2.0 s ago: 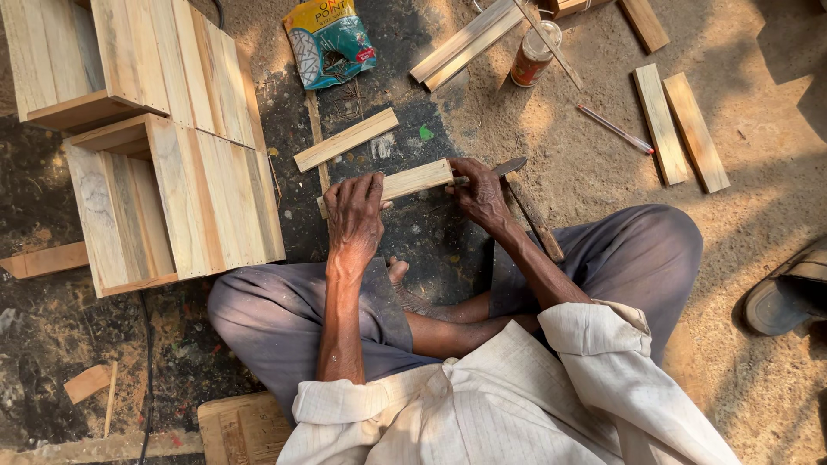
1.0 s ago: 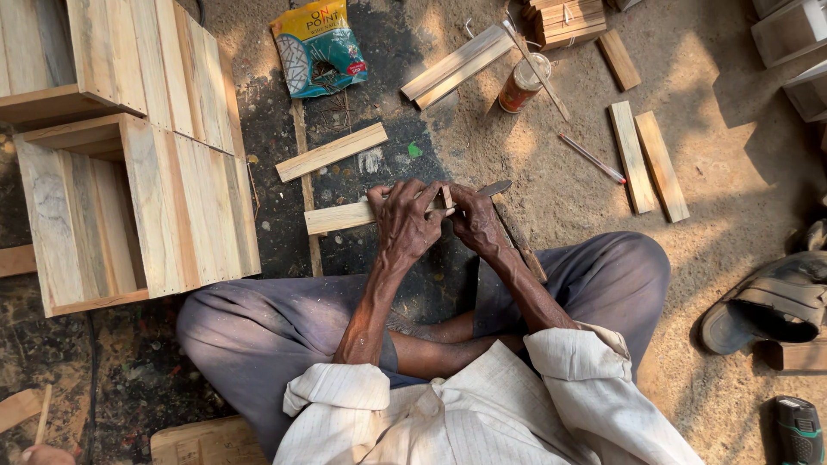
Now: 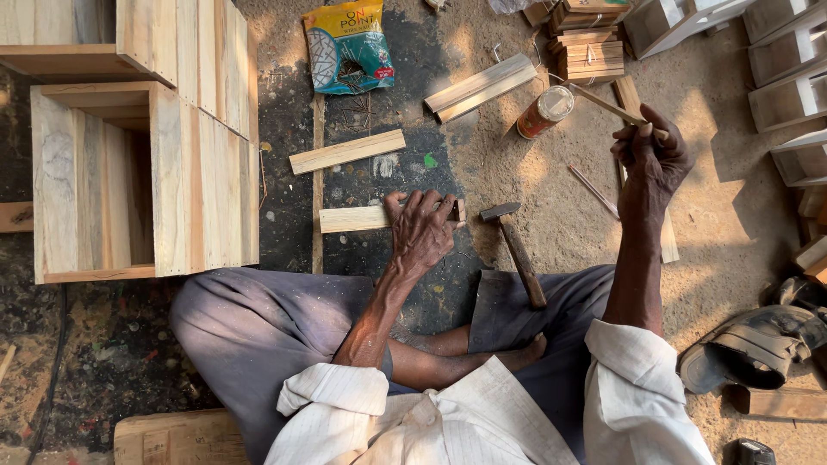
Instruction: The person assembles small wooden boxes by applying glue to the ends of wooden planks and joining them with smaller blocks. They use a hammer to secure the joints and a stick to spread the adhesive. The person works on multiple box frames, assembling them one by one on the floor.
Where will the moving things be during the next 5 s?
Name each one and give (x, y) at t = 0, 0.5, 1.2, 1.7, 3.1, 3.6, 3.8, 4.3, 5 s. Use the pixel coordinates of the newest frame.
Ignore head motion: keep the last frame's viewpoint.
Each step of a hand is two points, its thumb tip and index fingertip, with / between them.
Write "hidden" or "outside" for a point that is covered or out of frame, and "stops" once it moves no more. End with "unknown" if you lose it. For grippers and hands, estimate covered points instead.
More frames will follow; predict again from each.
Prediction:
pale wooden plank: (388, 217) (388, 219) (386, 230) (394, 224) (386, 232) stops
small wooden block: (460, 211) (461, 213) (460, 224) (466, 217) (460, 226) (458, 227) (457, 227) (457, 224) (460, 220)
thin wooden glue stick: (607, 106) (617, 109) (601, 118) (593, 109) (600, 109) (595, 110) (593, 112) (620, 116) (580, 191)
right hand: (646, 124)/(641, 109) (654, 118)/(637, 107) (596, 113)/(596, 113) (601, 104)/(601, 105) (598, 110)/(593, 110) (585, 118)/(579, 112) (580, 119)/(575, 114) (639, 116)/(634, 112) (628, 208)/(616, 197)

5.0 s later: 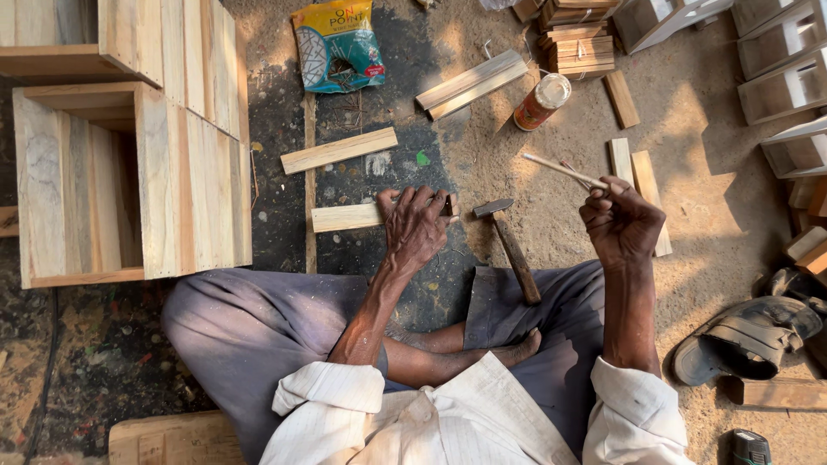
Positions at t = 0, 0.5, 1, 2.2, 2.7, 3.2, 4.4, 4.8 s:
thin wooden glue stick: (572, 174) (511, 216) (504, 222) (506, 222) (507, 222) (501, 214) (562, 83) (562, 85)
left hand: (437, 216)/(442, 192) (456, 217)/(445, 193) (455, 218)/(445, 195) (453, 218)/(445, 196) (446, 217)/(444, 194) (447, 216)/(444, 192) (445, 220)/(440, 197) (441, 220)/(440, 195)
right hand: (618, 191)/(607, 180) (552, 225)/(544, 216) (530, 232)/(530, 222) (528, 229)/(528, 219) (523, 228)/(523, 219) (522, 222)/(521, 214) (571, 102)/(579, 92) (556, 109)/(576, 89)

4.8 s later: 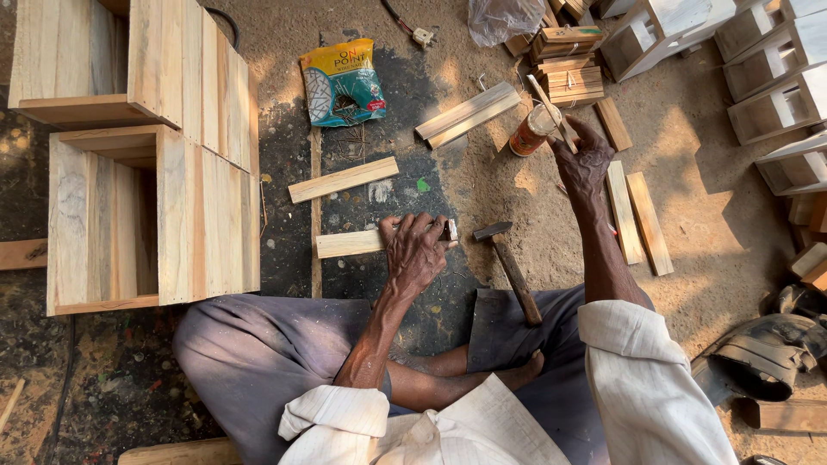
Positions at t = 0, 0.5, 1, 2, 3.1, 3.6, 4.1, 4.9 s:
pale wooden plank: (380, 240) (379, 237) (376, 233) (358, 234) (396, 203) (377, 216) (375, 230) (371, 237)
small wooden block: (451, 230) (447, 228) (445, 226) (440, 228) (463, 196) (455, 211) (442, 225) (435, 231)
left hand: (443, 243)/(441, 219) (437, 238)/(438, 215) (440, 236)/(436, 213) (421, 241)/(418, 215) (464, 208)/(451, 185) (440, 212)/(434, 191) (434, 237)/(433, 207) (431, 241)/(428, 214)
right hand: (550, 134)/(569, 114) (458, 252)/(458, 213) (443, 236)/(440, 215) (441, 241)/(438, 219) (454, 209)/(462, 183) (446, 227)/(449, 205) (440, 236)/(434, 215) (436, 245)/(431, 215)

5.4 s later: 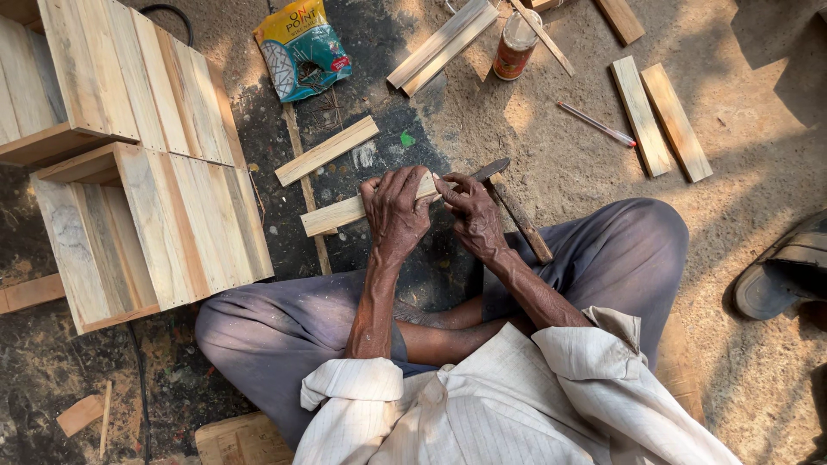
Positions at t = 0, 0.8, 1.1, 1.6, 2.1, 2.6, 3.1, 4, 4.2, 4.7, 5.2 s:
small wooden block: (437, 185) (424, 186) (418, 189) (418, 190) (418, 190) (422, 192) (427, 187) hidden hidden hidden hidden
left hand: (429, 195)/(423, 169) (419, 202)/(412, 172) (413, 202)/(406, 174) (413, 203)/(406, 177) (417, 203)/(408, 176) (418, 204)/(408, 177) (421, 201)/(414, 174) (444, 195)/(432, 166) stops
right hand: (457, 212)/(431, 181) (427, 205)/(418, 172) (430, 206)/(412, 180) (423, 203)/(412, 179) (424, 202)/(412, 178) (429, 204)/(416, 179) (442, 213)/(424, 172) (439, 191)/(435, 166) stops

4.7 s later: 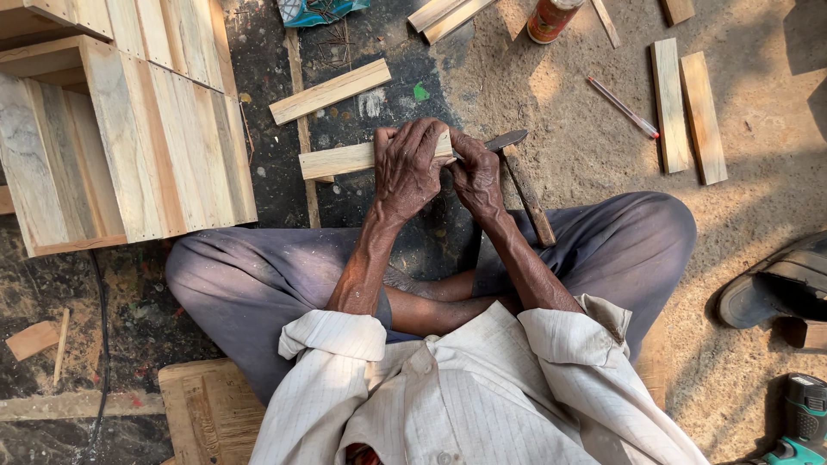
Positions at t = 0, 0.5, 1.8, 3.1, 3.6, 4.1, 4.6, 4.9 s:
pale wooden plank: (376, 155) (373, 154) (369, 160) (365, 160) (367, 160) (379, 154) (390, 148) (392, 148)
small wooden block: hidden hidden (443, 152) hidden hidden (459, 143) hidden hidden
hammer with wooden handle: (525, 190) (525, 190) (525, 190) (525, 190) (525, 190) (525, 190) (519, 185) (527, 139)
left hand: (439, 155)/(443, 125) (441, 157)/(440, 124) (439, 160)/(434, 128) (436, 162)/(427, 131) (436, 160)/(430, 130) (441, 157)/(445, 126) (441, 150)/(457, 122) (453, 147)/(459, 122)
right hand: (443, 158)/(445, 129) (441, 160)/(442, 131) (442, 172)/(447, 128) (433, 166)/(423, 136) (435, 163)/(428, 137) (453, 171)/(462, 120) (508, 190)/(535, 144) (525, 172)/(565, 123)

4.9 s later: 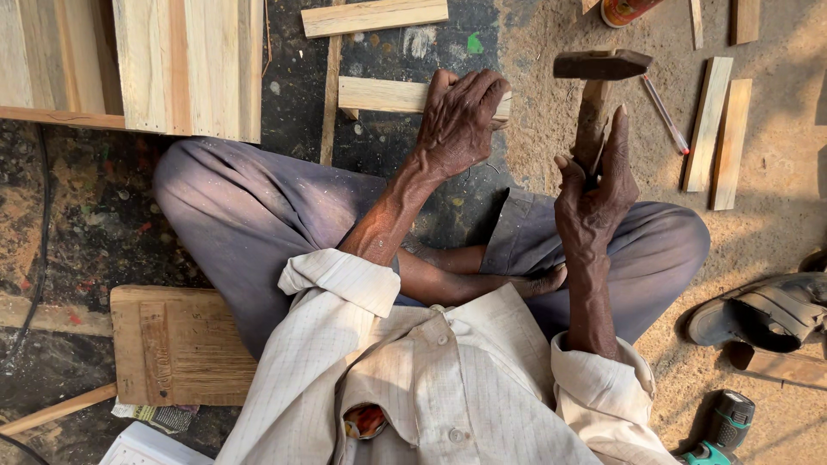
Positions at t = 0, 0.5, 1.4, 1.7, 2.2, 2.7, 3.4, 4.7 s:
hammer with wooden handle: (591, 123) (574, 129) (555, 135) (554, 133) (584, 140) (569, 131) (577, 141) (548, 134)
right hand: (562, 158)/(623, 117) (574, 164)/(580, 137) (555, 173)/(562, 145) (560, 175)/(561, 144) (563, 166)/(580, 143) (556, 169)/(567, 146) (565, 167)/(570, 141) (554, 170)/(554, 141)

